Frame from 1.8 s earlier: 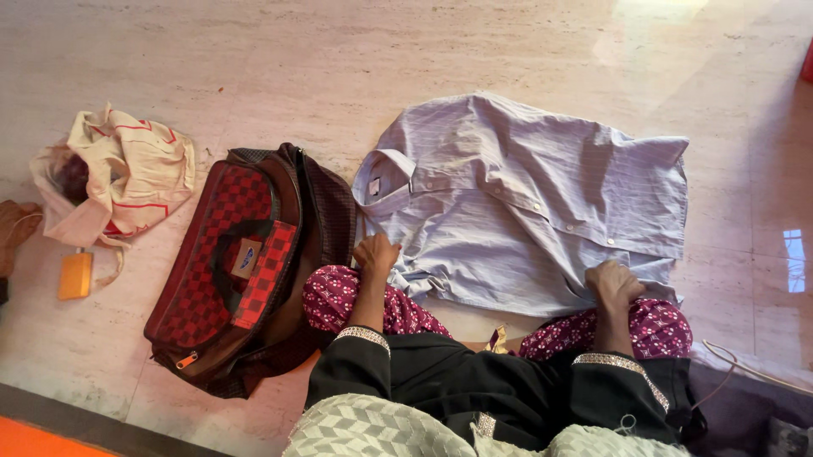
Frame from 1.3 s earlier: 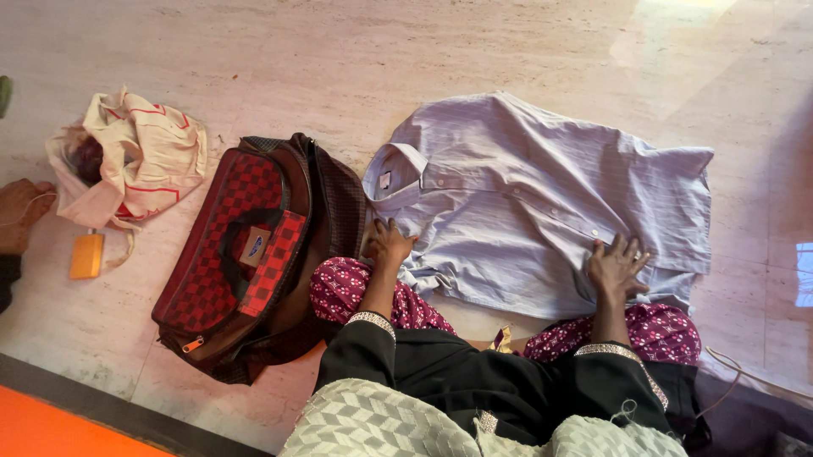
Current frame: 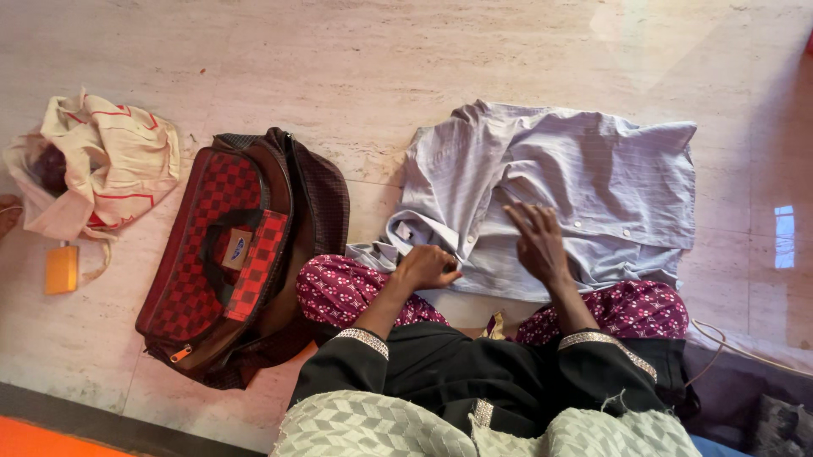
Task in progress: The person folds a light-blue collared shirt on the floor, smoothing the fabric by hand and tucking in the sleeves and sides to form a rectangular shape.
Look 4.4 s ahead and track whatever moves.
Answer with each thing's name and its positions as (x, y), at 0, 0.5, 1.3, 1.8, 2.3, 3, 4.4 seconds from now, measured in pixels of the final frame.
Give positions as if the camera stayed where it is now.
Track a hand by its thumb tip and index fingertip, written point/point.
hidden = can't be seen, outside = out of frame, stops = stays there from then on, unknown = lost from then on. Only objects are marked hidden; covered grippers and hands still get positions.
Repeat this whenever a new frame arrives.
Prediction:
light-blue collared shirt: (544, 203) (545, 197) (551, 199) (551, 202) (541, 204) (529, 206) (509, 193)
left hand: (460, 268)/(450, 265) (399, 179)/(388, 161) (421, 178)/(415, 163) (422, 138)/(418, 134) unknown
right hand: (526, 239)/(509, 212) (470, 258)/(469, 255) (469, 267)/(466, 254) (469, 267)/(465, 256) (466, 265)/(461, 229) (473, 260)/(468, 236) (505, 240)/(510, 217)

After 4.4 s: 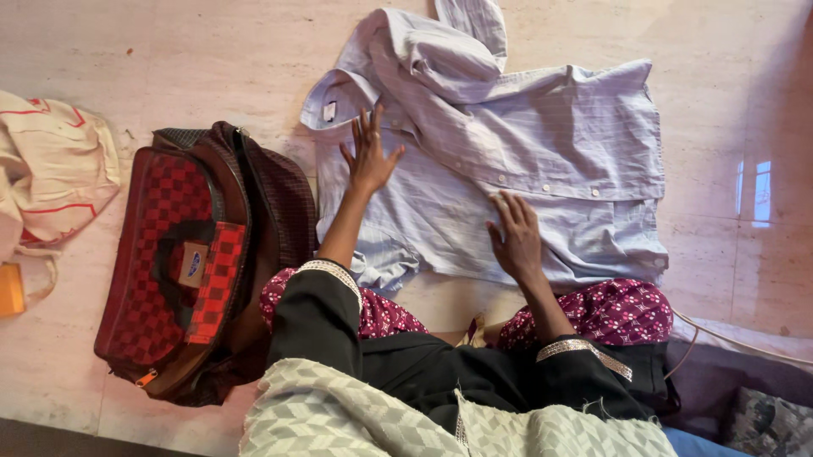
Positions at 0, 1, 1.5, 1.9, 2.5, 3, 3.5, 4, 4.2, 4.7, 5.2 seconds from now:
light-blue collared shirt: (489, 171) (489, 203) (490, 191) (491, 190) (496, 187) (495, 219) (491, 224) (492, 42) (530, 19) (482, 156) (496, 56)
left hand: (401, 145)/(374, 104) (383, 209)/(366, 204) (386, 176)/(360, 147) (423, 160)/(428, 123) (408, 98)/(409, 91) (380, 174)/(381, 159) (350, 239)/(359, 211) (339, 16)/outside outside (351, 208)/(354, 193) (351, 36)/(350, 10)
right hand: (485, 224)/(491, 199) (503, 203)/(516, 194) (607, 168)/(634, 149) (501, 178)/(506, 148) (629, 155)/(622, 106) (603, 228)/(614, 213) (549, 278)/(551, 264) (652, 91)/(645, 100) (661, 91)/(666, 103) (562, 219)/(564, 211) (607, 117)/(611, 112)

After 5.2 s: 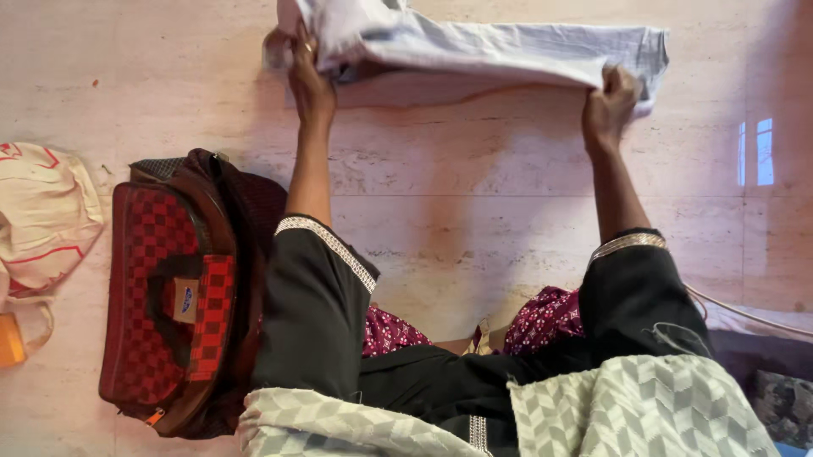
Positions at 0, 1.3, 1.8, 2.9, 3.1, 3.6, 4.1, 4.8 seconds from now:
light-blue collared shirt: (470, 57) (480, 139) (477, 130) (473, 146) (479, 149) (485, 152) (474, 150) (468, 155)
left hand: (319, 62)/(313, 37) (390, 179)/(364, 144) (349, 178)/(329, 150) (435, 197)/(422, 175) (369, 177)/(357, 184) (444, 186)/(430, 158) (391, 201)/(377, 177) (349, 271)/(355, 265)
right hand: (599, 100)/(602, 95) (507, 180)/(534, 142) (615, 171)/(659, 159) (467, 201)/(465, 172) (555, 167)/(579, 134) (471, 180)/(471, 149) (545, 187)/(570, 151) (630, 228)/(617, 223)

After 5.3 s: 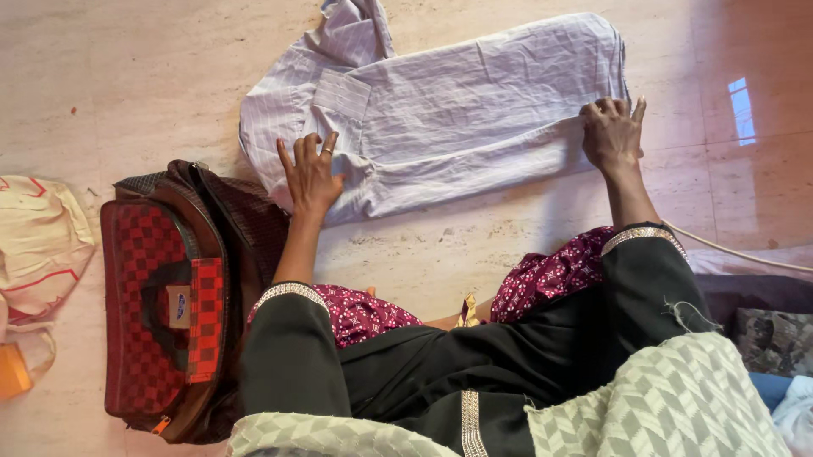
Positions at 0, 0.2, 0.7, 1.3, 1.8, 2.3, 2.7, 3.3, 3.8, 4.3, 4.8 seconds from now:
light-blue collared shirt: (438, 124) (445, 113) (439, 120) (424, 133) (441, 126) (452, 132) (453, 136) (441, 141) stops
red and brown checkered duffel bag: (194, 301) (194, 301) (194, 301) (194, 301) (186, 309) (167, 330) stops
left hand: (338, 175)/(331, 137) (336, 143)/(317, 126) (317, 130)/(303, 113) (373, 146)/(379, 127) (302, 224)/(291, 201) (263, 238)/(253, 217) (313, 227)/(290, 191) (306, 203)/(292, 202) (295, 211)/(290, 207) (297, 219)/(290, 217) (302, 227)/(292, 205)
right hand: (587, 129)/(585, 123) (580, 135)/(590, 101) (513, 165)/(526, 123) (450, 96)/(478, 49) (479, 149)/(488, 133) (491, 192)/(499, 165) (510, 155)/(517, 142) outside (469, 46)/(423, 39) (630, 64)/(603, 50) (630, 139)/(631, 124)

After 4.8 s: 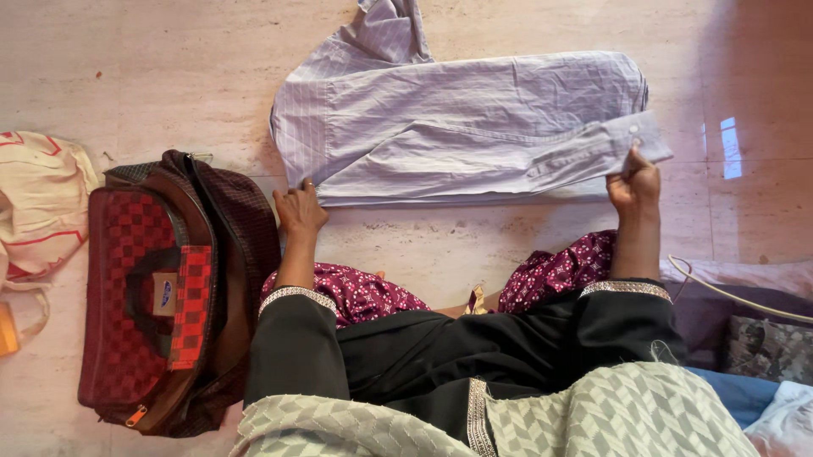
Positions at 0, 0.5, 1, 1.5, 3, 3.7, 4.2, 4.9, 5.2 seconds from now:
light-blue collared shirt: (460, 133) (457, 133) (454, 134) (457, 132) (460, 139) (453, 151) (452, 165) (452, 181) (452, 180)
left hand: (312, 208)/(304, 184) (317, 220)/(321, 179) (399, 145)/(379, 132) (395, 119)/(394, 97) (319, 205)/(306, 201) (346, 216)/(336, 213) (336, 123)/(329, 119) (369, 134)/(370, 130) (418, 109)/(450, 79)
right hand: (633, 151)/(634, 137) (607, 170)/(659, 146) (463, 238)/(465, 196) (461, 238)/(463, 195) (461, 241)/(464, 198) (509, 209)/(535, 169) (569, 110)/(572, 93) (554, 155)/(558, 148) (562, 149)/(580, 133)

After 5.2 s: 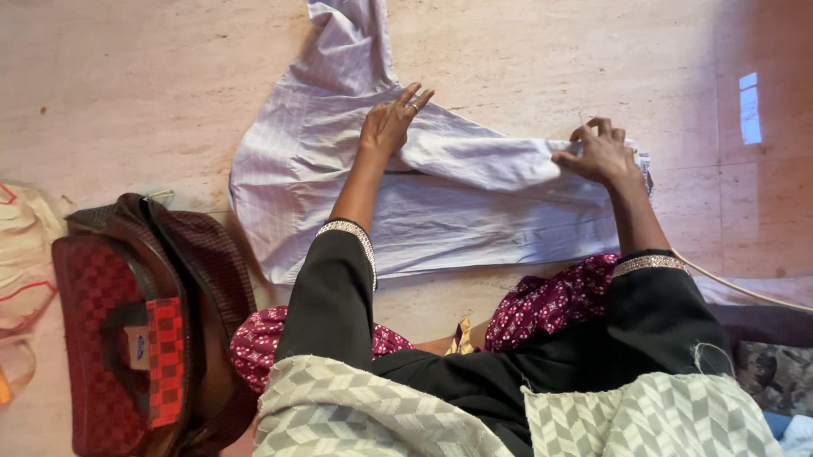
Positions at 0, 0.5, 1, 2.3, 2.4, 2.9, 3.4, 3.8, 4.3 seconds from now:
light-blue collared shirt: (438, 197) (441, 157) (440, 179) (446, 186) (446, 185) (446, 183) (445, 185) (437, 181) (440, 176)
left hand: (395, 123)/(428, 87) (359, 43)/(368, 31) (362, 116)/(379, 96) (306, 103)/(296, 117) (296, 108)/(295, 114) (275, 132)/(275, 134) (318, 179)/(311, 162) (325, 183)/(313, 167) (326, 178)/(318, 166)
right hand: (557, 157)/(576, 137) (629, 76)/(610, 55) (618, 90)/(616, 90) (581, 176)/(596, 130) (581, 175)/(594, 129) (586, 178)/(593, 134) (560, 164)/(562, 129) (538, 160)/(551, 125) (583, 137)/(609, 112)

